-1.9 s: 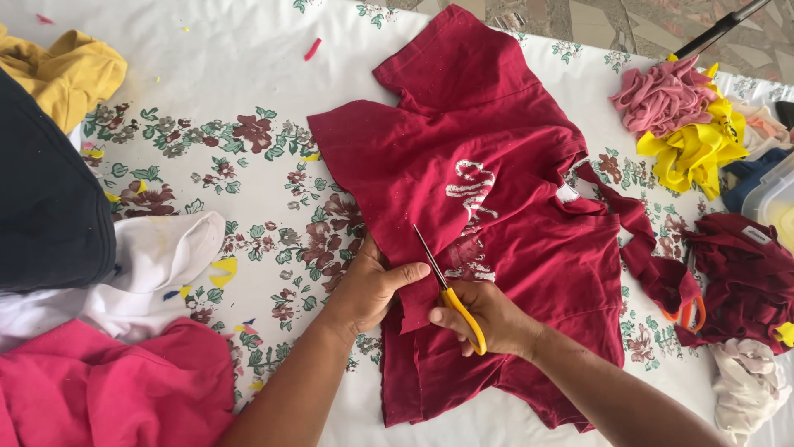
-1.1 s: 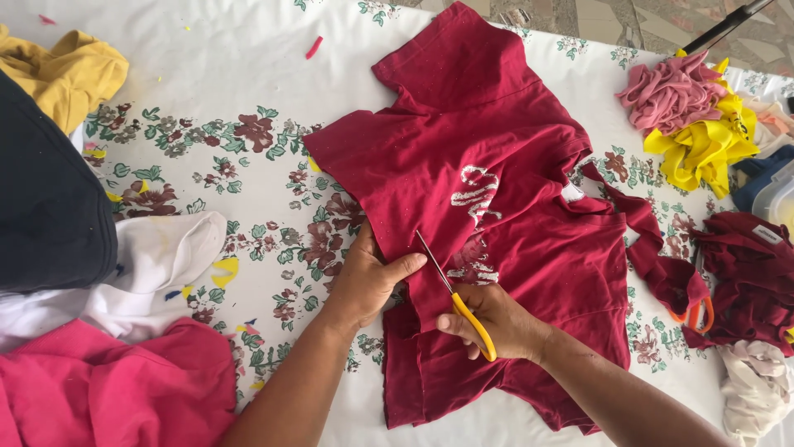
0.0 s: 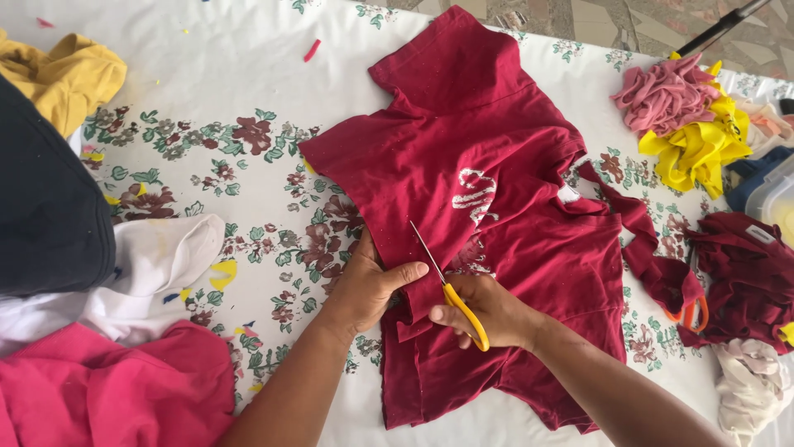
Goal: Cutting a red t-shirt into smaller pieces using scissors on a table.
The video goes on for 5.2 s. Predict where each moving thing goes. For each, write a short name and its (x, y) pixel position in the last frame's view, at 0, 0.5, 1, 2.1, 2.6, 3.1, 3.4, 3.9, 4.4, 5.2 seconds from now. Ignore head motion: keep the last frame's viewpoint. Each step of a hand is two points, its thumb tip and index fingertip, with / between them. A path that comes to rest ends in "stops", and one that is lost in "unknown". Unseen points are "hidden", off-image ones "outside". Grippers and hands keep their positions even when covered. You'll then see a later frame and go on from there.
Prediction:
yellow-handled scissors: (450, 292) (447, 288) (445, 288) (441, 278) (448, 284) (447, 289) (443, 282) stops
left hand: (426, 270)/(404, 224) (423, 272)/(402, 227) (419, 255)/(396, 220) (418, 265)/(388, 205) (415, 255)/(402, 222) (416, 255)/(397, 217) (415, 259)/(395, 221) (416, 261)/(392, 221) (421, 269)/(397, 219) (409, 250)/(379, 212)
right hand: (431, 313)/(452, 320) (430, 311)/(450, 318) (430, 309)/(448, 318) (423, 300)/(443, 308) (430, 311)/(451, 312) (432, 315)/(450, 317) (428, 308)/(446, 310) (425, 304)/(451, 312) (422, 304)/(451, 311) (420, 312)/(444, 315)

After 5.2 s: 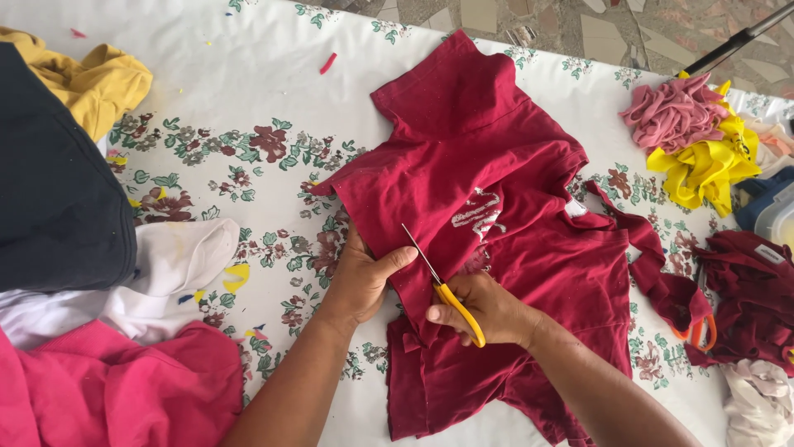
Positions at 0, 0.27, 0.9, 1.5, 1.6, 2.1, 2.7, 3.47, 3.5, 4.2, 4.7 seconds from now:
left hand: (417, 255)/(389, 218) (419, 258)/(391, 217) (422, 267)/(394, 217) (424, 271)/(397, 223) (420, 267)/(395, 224) (426, 268)/(407, 232) (430, 270)/(411, 233) (420, 267)/(407, 233) (420, 266)/(406, 232) (417, 268)/(400, 235) (409, 266)/(402, 227)
right hand: (427, 317)/(451, 321) (428, 313)/(452, 317) (427, 313)/(448, 314) (426, 306)/(454, 313) (427, 313)/(453, 317) (433, 316)/(446, 312) (424, 307)/(447, 313) (433, 321)/(448, 319) (433, 321)/(450, 320) (431, 324)/(436, 312) (428, 329)/(455, 329)

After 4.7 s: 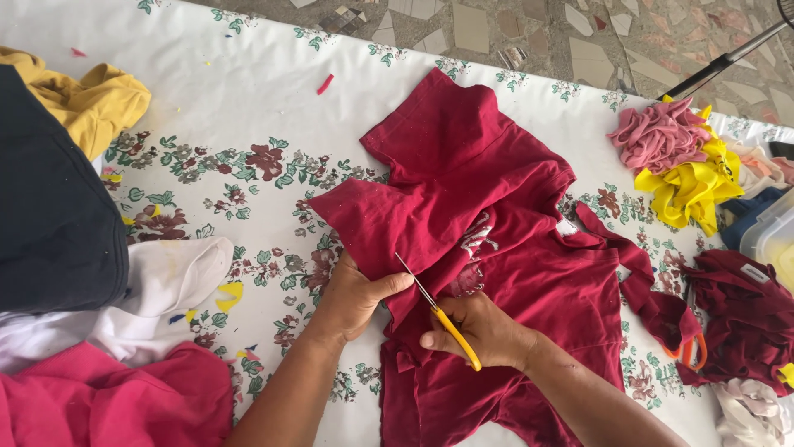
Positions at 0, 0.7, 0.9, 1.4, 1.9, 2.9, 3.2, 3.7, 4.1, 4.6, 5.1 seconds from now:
yellow-handled scissors: (439, 314) (434, 311) (433, 308) (433, 306) (433, 307) (439, 308) (440, 308) (439, 307) (439, 304) (432, 302) (430, 301)
left hand: (404, 282)/(396, 243) (412, 292)/(407, 256) (412, 293)/(406, 258) (405, 274)/(384, 247) (408, 279)/(388, 251) (406, 279)/(390, 250) (407, 278)/(392, 247) (407, 282)/(396, 249) (410, 287)/(398, 254) (404, 278)/(386, 243) (411, 283)/(388, 234)
right hand: (423, 345)/(450, 344) (416, 339)/(438, 336) (416, 340)/(440, 338) (419, 329)/(436, 327) (418, 332)/(435, 330) (426, 337)/(443, 335) (423, 331)/(444, 334) (417, 331)/(446, 331) (425, 338)/(450, 328) (418, 339)/(448, 327) (414, 333)/(446, 322)

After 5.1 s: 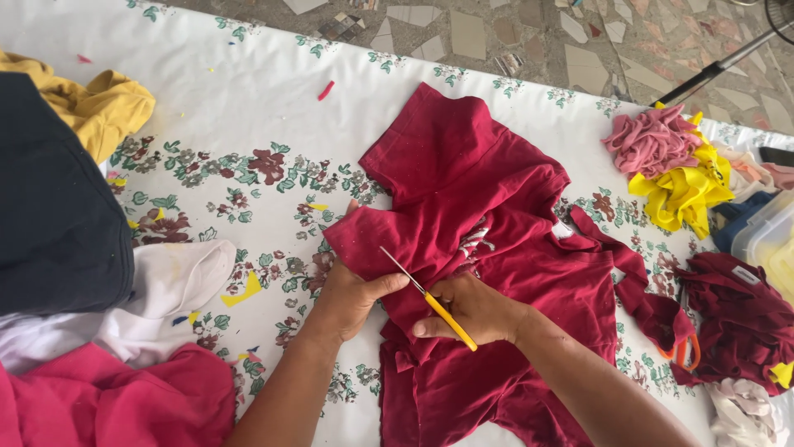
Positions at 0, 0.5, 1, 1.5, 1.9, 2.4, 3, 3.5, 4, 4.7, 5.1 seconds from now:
yellow-handled scissors: (431, 300) (432, 301) (434, 298) (432, 297) (428, 298) (424, 299) (418, 297) (411, 288) (406, 291) stops
left hand: (412, 282)/(390, 233) (393, 270)/(340, 203) (400, 274)/(330, 201) (404, 278)/(338, 200) (388, 268)/(341, 212) (381, 271)/(347, 217) (370, 261)/(340, 214) (385, 270)/(353, 218) (372, 261)/(338, 221) (376, 262)/(345, 226) (372, 259)/(337, 218)
right hand: (414, 333)/(446, 321) (418, 331)/(449, 328) (420, 333)/(452, 328) (415, 325)/(449, 325) (414, 330)/(447, 327) (410, 329)/(445, 330) (405, 325)/(438, 328) (397, 321)/(419, 316) (392, 321)/(413, 315) (386, 322)/(401, 313) (386, 320)/(413, 317)

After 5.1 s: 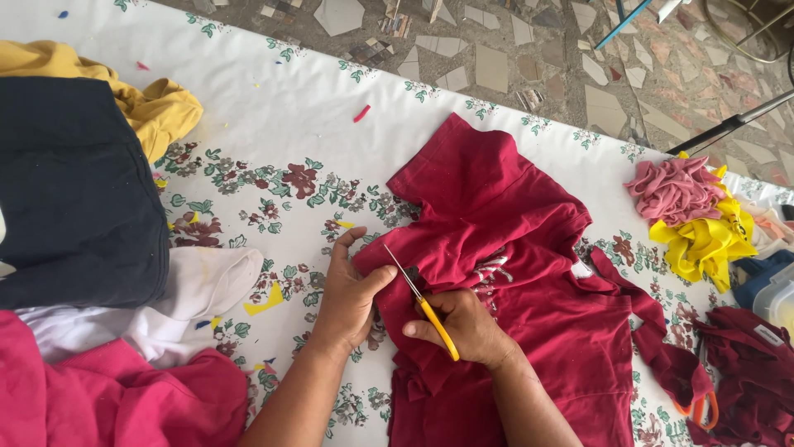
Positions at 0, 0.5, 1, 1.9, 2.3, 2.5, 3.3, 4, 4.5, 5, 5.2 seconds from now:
yellow-handled scissors: (424, 305) (421, 304) (419, 305) (413, 305) (411, 304) (411, 305) (408, 302) (414, 294) (437, 349) (483, 356) (506, 348)
dark red fabric strip: hidden hidden hidden hidden hidden hidden hidden (384, 307) (397, 312) (403, 257) (382, 263)
left hand: (396, 273)/(364, 231) (398, 273)/(363, 233) (386, 262)/(351, 229) (388, 272)/(379, 249) (381, 261)/(384, 254) (384, 260)/(391, 256) (384, 269)/(390, 265) (367, 256)/(372, 247) (410, 292)/(411, 287) (424, 321)/(438, 316) (405, 312)/(416, 326)
right hand: (406, 335)/(432, 334) (401, 330)/(427, 333) (398, 335)/(421, 331) (390, 327)/(415, 329) (388, 330)/(412, 327) (388, 331)/(411, 325) (385, 326)/(408, 326) (388, 321)/(397, 298) (437, 365)/(437, 332) (449, 378)/(456, 335) (483, 349)/(470, 323)

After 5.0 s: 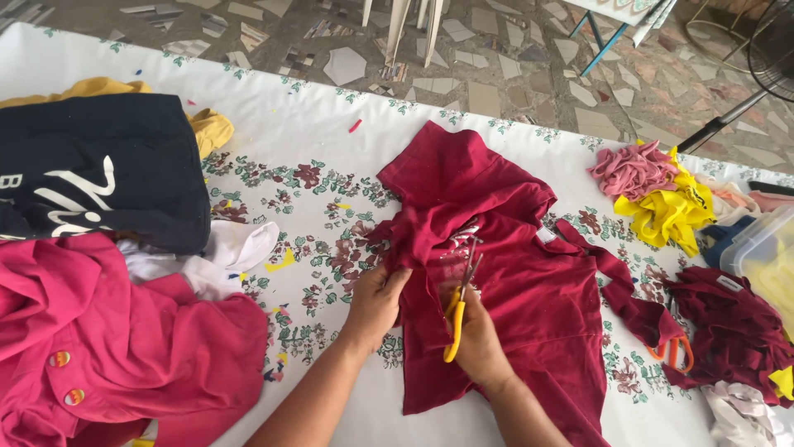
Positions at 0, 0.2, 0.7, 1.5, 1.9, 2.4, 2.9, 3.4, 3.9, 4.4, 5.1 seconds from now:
dark red t-shirt with white print: (486, 261) (486, 261) (486, 261) (486, 261) (491, 264) (479, 248) (462, 235) (464, 235) (470, 234) (463, 240) (464, 237)
yellow-handled scissors: (460, 304) (479, 297) (503, 293) (628, 330) (644, 306) (524, 304) (523, 281) (475, 323) (494, 329) (508, 326) (540, 309)
dark red fabric strip: (399, 246) (383, 254) (400, 266) (588, 329) (630, 315) stops
left hand: (406, 272)/(419, 271) (395, 273)/(405, 284) (373, 241)/(367, 242) (566, 337)/(593, 299) (447, 259)/(459, 237) (408, 211)/(410, 202) (391, 222)/(355, 185) (421, 304)/(423, 303) (440, 313)/(442, 287) (434, 330)/(449, 307) (433, 314)/(449, 297)
right hand: (434, 324)/(437, 288) (458, 296)/(450, 282) (466, 304)/(481, 291) (593, 319)/(612, 311) (626, 314)/(667, 293) (505, 319)/(527, 285) (498, 288)/(522, 255) (479, 341)/(477, 311) (505, 343)/(496, 311) (486, 351)/(511, 304) (514, 318)/(513, 289)

